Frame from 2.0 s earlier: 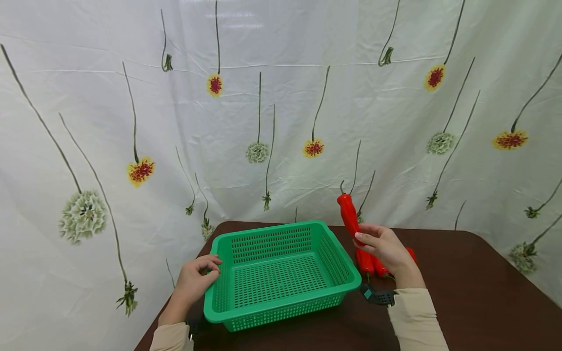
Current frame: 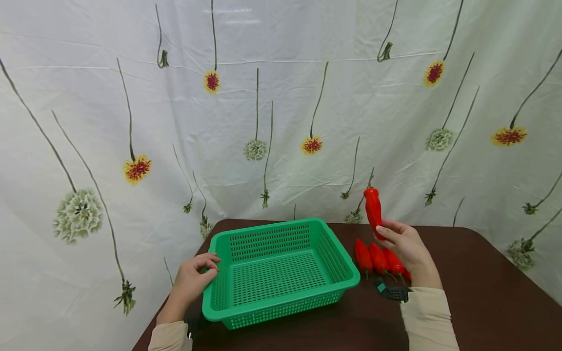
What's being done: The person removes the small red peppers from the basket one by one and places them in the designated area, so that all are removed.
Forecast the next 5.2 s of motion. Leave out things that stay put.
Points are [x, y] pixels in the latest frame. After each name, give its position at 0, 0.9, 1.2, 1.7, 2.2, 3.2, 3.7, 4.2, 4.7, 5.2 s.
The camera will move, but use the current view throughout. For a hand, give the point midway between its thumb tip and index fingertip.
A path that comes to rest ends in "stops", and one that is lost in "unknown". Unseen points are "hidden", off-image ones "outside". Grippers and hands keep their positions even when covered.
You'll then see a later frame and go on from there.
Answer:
small red pepper: [374, 210] [391, 217] [395, 219] [406, 223] [414, 231] [423, 249] [423, 254] [423, 256] [421, 259] [421, 260]
right hand: [365, 222] [380, 228] [384, 232] [393, 236] [404, 244] [412, 260] [414, 265] [414, 266] stops

